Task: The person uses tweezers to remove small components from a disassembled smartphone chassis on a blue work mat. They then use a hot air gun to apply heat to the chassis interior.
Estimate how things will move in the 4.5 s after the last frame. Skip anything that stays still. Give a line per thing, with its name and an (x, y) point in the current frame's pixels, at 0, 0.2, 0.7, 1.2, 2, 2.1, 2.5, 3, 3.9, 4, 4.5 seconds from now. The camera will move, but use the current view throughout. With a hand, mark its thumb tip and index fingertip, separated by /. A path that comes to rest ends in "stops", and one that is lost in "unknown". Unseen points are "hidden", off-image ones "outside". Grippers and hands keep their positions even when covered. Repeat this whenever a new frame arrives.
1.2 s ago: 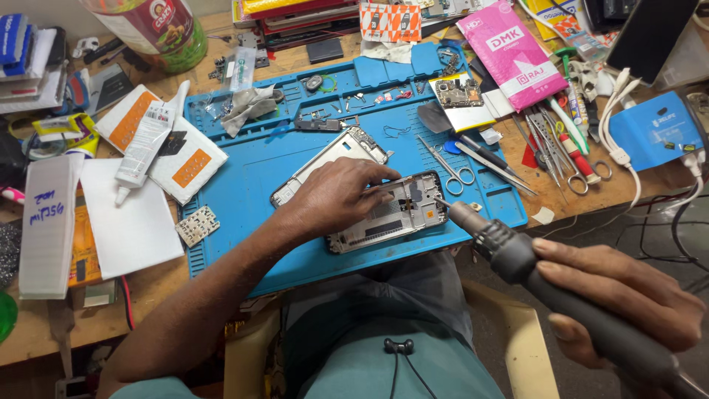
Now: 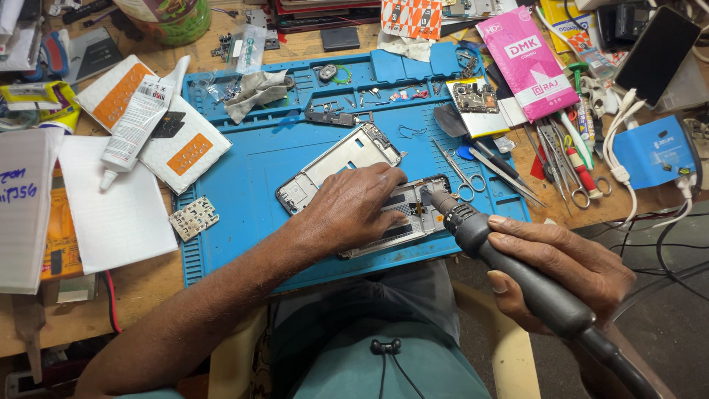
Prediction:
black hot air gun: (512, 266) (516, 266) (513, 265) (514, 266) (592, 116) (576, 79) (581, 189) (583, 165) (574, 211) (560, 214) (530, 206)
phone chassis with flex cable: (397, 217) (396, 216) (396, 216) (396, 216) (396, 214) (396, 214) (396, 214) (396, 214) (385, 209) (390, 212) (394, 219)
silver phone frame with cutouts: (336, 166) (336, 166) (336, 166) (336, 166) (336, 166) (336, 166) (336, 166) (343, 170) (314, 170) stops
left hand: (401, 222)/(398, 185) (401, 221)/(398, 185) (400, 222)/(398, 186) (402, 221)/(399, 184) (561, 97)/(575, 91) (528, 19)/(547, 23) (536, 219)/(537, 173) (305, 224)/(290, 162) (373, 241)/(380, 180) (375, 244)/(380, 180) (382, 260)/(380, 200)
right hand: (492, 262)/(499, 233) (497, 259)/(506, 229) (490, 262)/(501, 231) (494, 261)/(504, 230) (568, 214)/(648, 155) (529, 299)/(616, 262) (570, 247)/(570, 225) (621, 242)/(592, 223) (589, 223)/(609, 198) (560, 223)/(599, 194) (521, 217)/(562, 188)

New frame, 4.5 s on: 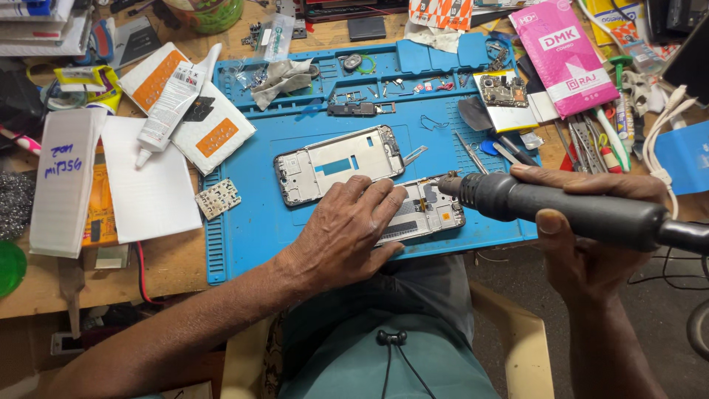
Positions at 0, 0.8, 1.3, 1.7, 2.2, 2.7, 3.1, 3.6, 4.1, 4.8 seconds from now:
black hot air gun: (554, 206) (527, 189) (515, 189) (524, 189) (518, 189) (562, 221) (586, 250) (576, 251) (574, 250) (578, 266)
phone chassis with flex cable: (410, 212) (402, 203) (402, 203) (401, 203) (400, 204) (403, 195) (416, 196) (413, 196) (414, 193) (420, 199)
left hand: (396, 253)/(398, 193) (392, 236)/(398, 167) (393, 237)/(401, 164) (392, 237)/(400, 164) (393, 235)/(399, 166) (392, 234)/(405, 161) (390, 213)/(406, 174) (389, 210)/(403, 174) (384, 215)/(395, 189) (388, 222)/(400, 204)
right hand: (543, 217)/(590, 189) (508, 193)/(554, 165) (497, 193)/(542, 164) (506, 192)/(552, 168) (503, 193)/(545, 170) (558, 230)/(611, 210) (636, 282)/(656, 254) (582, 264)/(612, 248) (573, 257)/(612, 237) (610, 276)/(639, 253)

